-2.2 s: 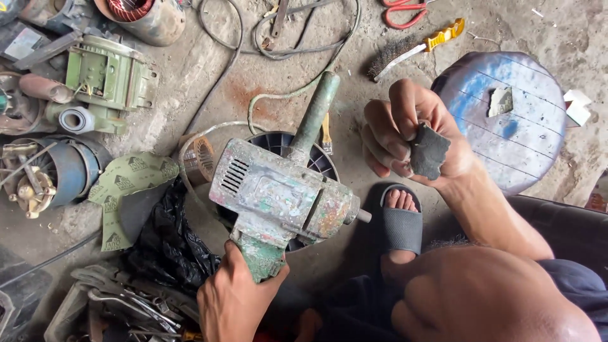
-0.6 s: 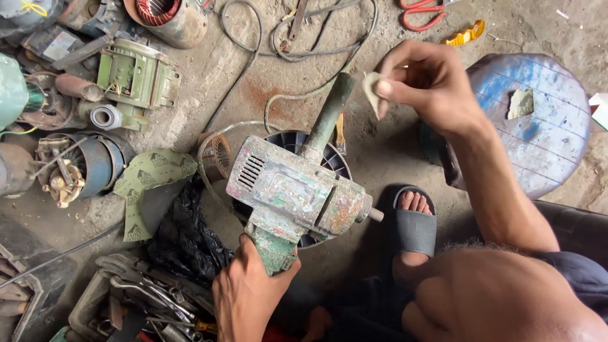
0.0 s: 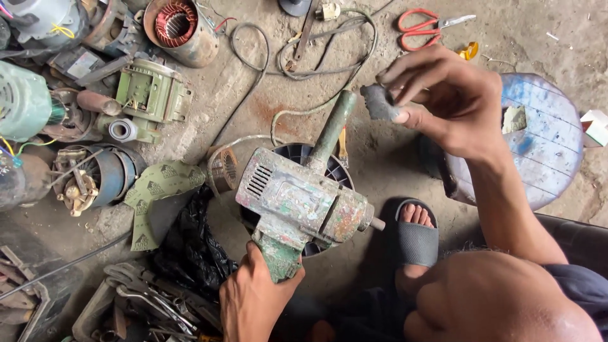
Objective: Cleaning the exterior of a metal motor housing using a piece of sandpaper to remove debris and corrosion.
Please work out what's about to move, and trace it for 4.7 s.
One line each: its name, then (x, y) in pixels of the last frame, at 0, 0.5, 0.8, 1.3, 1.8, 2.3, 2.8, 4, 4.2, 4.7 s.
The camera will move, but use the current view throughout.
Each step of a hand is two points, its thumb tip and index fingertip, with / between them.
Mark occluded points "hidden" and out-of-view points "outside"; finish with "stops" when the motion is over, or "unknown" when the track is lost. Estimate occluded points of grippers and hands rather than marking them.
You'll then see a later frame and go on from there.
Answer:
paint-stained metal electric drill: (302, 201) (303, 197) (306, 191) (306, 185) (304, 185) (301, 192) (296, 191) (297, 196) stops
small folded piece of sandpaper: (379, 103) (378, 115) (362, 122) (337, 140) (342, 142) (337, 145) (318, 161) (277, 163) (309, 190) (297, 153)
left hand: (297, 265)/(247, 248) (296, 264)/(248, 245) (300, 259)/(251, 235) (288, 255)/(239, 217) (284, 253)/(233, 213) (301, 267)/(227, 218) (309, 257)/(229, 201) (315, 250)/(235, 212) (315, 251)/(236, 208) (318, 253)/(237, 206)
right hand: (394, 116)/(404, 100) (394, 134)/(408, 123) (369, 127)/(369, 102) (344, 146)/(345, 133) (348, 148)/(352, 136) (339, 151)/(335, 138) (318, 168)/(321, 154) (278, 168)/(297, 156) (305, 195)/(317, 181) (297, 154)/(311, 141)

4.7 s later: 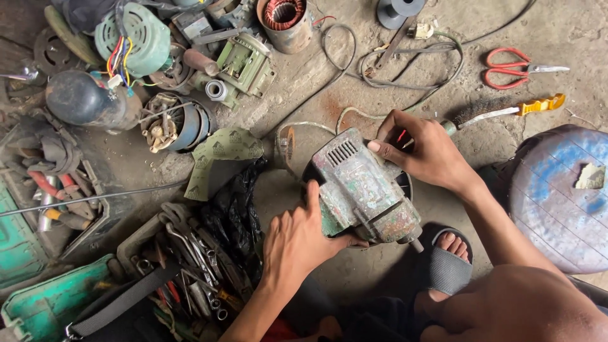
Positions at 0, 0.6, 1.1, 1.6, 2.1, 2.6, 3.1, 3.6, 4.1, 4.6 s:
small folded piece of sandpaper: (373, 147) (376, 152) (371, 159) (363, 157) (367, 161) (368, 151) (370, 154) stops
left hand: (367, 241)/(304, 181) (352, 259)/(310, 186) (358, 241)/(303, 184) (357, 239)/(301, 184) (355, 242)/(304, 187) (361, 246)/(304, 189) stops
right hand: (373, 148)/(388, 140) (375, 159)/(383, 150) (370, 166)/(381, 157) (363, 166)/(374, 158) (366, 157)/(370, 154) (367, 157)/(374, 151) (367, 158)/(370, 148) (375, 161)/(376, 153) (371, 168)/(372, 151) (375, 165)/(373, 151)

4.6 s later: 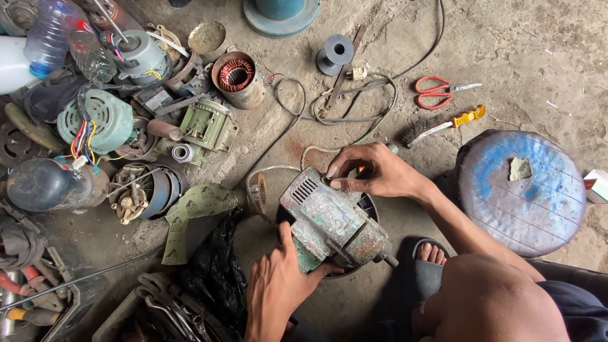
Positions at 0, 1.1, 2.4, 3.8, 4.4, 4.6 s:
small folded piece of sandpaper: (333, 181) (333, 184) (326, 184) (326, 195) (336, 201) (313, 184)
right hand: (338, 189)/(334, 177) (335, 192)/(335, 181) (324, 189)/(332, 180) (323, 200)/(343, 188) (329, 204)/(348, 193) (314, 193)/(335, 180)

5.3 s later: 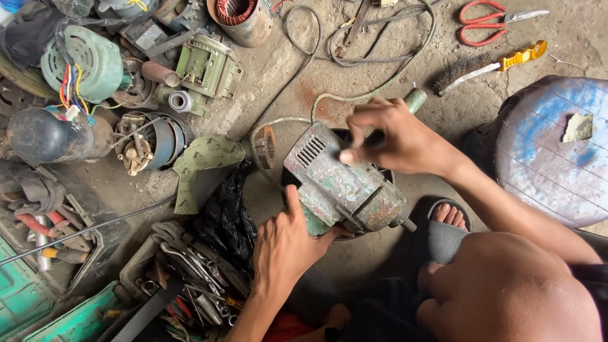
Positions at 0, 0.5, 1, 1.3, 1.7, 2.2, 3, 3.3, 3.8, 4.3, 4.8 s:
small folded piece of sandpaper: (347, 157) (315, 129) (325, 137) (307, 121) (357, 140) (341, 154) (356, 162) (355, 160) (347, 154) (333, 141) (361, 157)
left hand: (349, 230)/(290, 199) (347, 227)/(286, 191) (348, 222)/(286, 181) (351, 225)/(288, 184) (348, 224)/(290, 185) (348, 222)/(288, 185) (349, 224)/(285, 188) (349, 224)/(288, 194) (348, 222)/(289, 195) (352, 223)/(287, 187) (354, 224)/(287, 185)
right hand: (343, 165)/(365, 153) (315, 134)/(343, 128) (321, 141)/(346, 135) (304, 123)/(330, 119) (351, 138)/(361, 129) (333, 152)/(356, 147) (352, 171)/(374, 160) (346, 162)/(369, 149) (340, 155)/(357, 143) (335, 148)/(357, 138) (352, 161)/(369, 152)

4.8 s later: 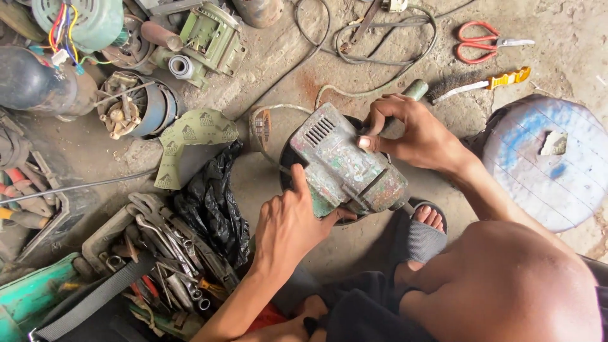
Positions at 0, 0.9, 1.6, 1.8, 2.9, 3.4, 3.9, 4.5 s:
small folded piece of sandpaper: (366, 143) (333, 117) (326, 106) (354, 76) (353, 106) (334, 114) (331, 100) hidden
left hand: (352, 211)/(287, 169) (353, 214)/(294, 170) (352, 213)/(295, 170) (351, 213)/(295, 169) (352, 211)/(296, 169) (347, 213)/(296, 168) (345, 211)/(282, 165) (332, 225)/(285, 155)
right hand: (357, 147)/(374, 139) (332, 120)/(347, 112) (324, 110)/(337, 101) (347, 82)/(360, 83) (352, 111)/(358, 100) (332, 114)/(341, 108) (332, 101)/(338, 95) (338, 97)/(342, 79)

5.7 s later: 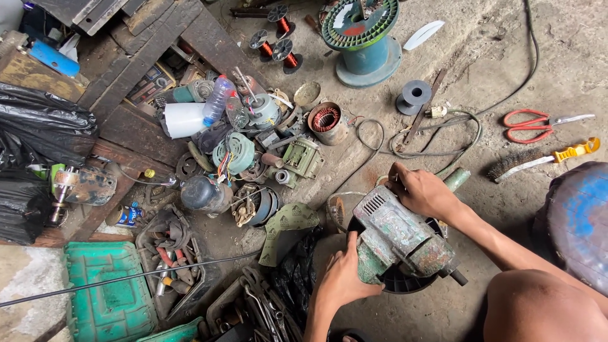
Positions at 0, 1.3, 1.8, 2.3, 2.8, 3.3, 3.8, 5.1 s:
small folded piece of sandpaper: hidden (394, 192) (393, 198) (394, 193) (394, 193) (396, 200) (397, 204) (405, 222)
left hand: (378, 287)/(351, 232) (378, 284)/(351, 229) (377, 285)/(348, 228) (378, 285)/(350, 229) (378, 285)/(350, 228) (379, 286)/(350, 229) (384, 286)/(355, 230) (394, 284)/(356, 234)
right hand: (390, 185)/(395, 176) (390, 198)/(397, 195) (392, 203)/(395, 196) (393, 202)/(398, 195) (394, 203)/(405, 198) (394, 206)/(401, 201) (398, 209)/(401, 201) (400, 225)/(415, 219)

